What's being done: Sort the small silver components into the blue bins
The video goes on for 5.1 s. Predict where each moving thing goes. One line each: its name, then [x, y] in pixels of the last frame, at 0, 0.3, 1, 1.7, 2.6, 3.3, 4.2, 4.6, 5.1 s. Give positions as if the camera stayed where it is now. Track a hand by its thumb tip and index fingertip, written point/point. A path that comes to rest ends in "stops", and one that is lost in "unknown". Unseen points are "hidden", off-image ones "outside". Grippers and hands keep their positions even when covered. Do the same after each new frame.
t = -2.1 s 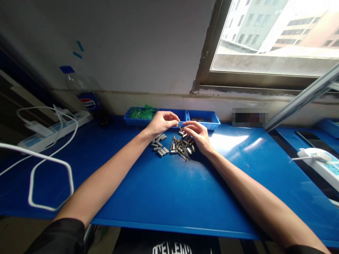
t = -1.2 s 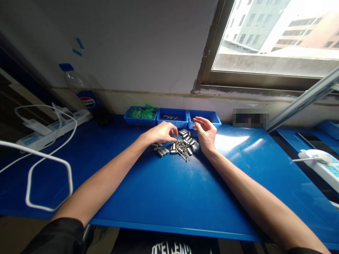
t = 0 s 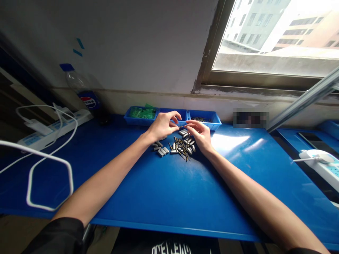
small metal screw: hidden hidden hidden [177, 140] [175, 134] [180, 128] hidden hidden hidden
left hand: [180, 129]/[181, 122] [180, 129]/[180, 125] [177, 141]/[177, 141] [174, 143]/[178, 140] [171, 138]/[176, 132] [177, 132]/[179, 128] [173, 138]/[176, 138] [172, 136]/[174, 139] [179, 131]/[182, 128]
right hand: [187, 127]/[186, 123] [183, 131]/[182, 129] [194, 123]/[193, 120] [194, 124]/[192, 122] [194, 125]/[191, 124] [182, 131]/[181, 129] [192, 124]/[192, 121] [192, 124]/[191, 122] [189, 126]/[188, 124]

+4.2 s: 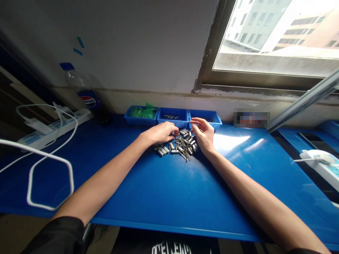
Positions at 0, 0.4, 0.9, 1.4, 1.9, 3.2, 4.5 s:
left hand: [173, 137]/[176, 138] [172, 136]/[174, 139] [179, 130]/[182, 128] [181, 131]/[182, 125] [177, 139]/[179, 138] [177, 130]/[178, 131] [176, 131]/[175, 132]
right hand: [192, 124]/[192, 120] [192, 124]/[191, 122] [189, 126]/[188, 123] [184, 129]/[183, 128] [194, 123]/[196, 116] [183, 131]/[182, 128] [183, 130]/[181, 127]

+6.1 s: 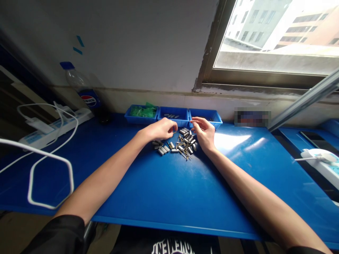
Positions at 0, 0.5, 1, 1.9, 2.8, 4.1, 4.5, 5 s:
small metal screw: [175, 132] [180, 126] [183, 126] hidden hidden hidden hidden hidden
small silver cylinder: hidden [172, 145] [172, 145] [172, 145] [173, 136] hidden hidden hidden
left hand: [172, 134]/[177, 133] [178, 129]/[181, 128] [185, 127]/[180, 127] [175, 136]/[175, 134] [168, 141]/[171, 140] [177, 136]/[182, 138] [174, 138]/[176, 139] [175, 136]/[177, 137]
right hand: [193, 122]/[192, 120] [190, 125]/[189, 123] [185, 128]/[185, 128] [194, 121]/[195, 117] [194, 123]/[192, 120] [195, 121]/[196, 116] [196, 123]/[195, 118] [196, 123]/[194, 120]

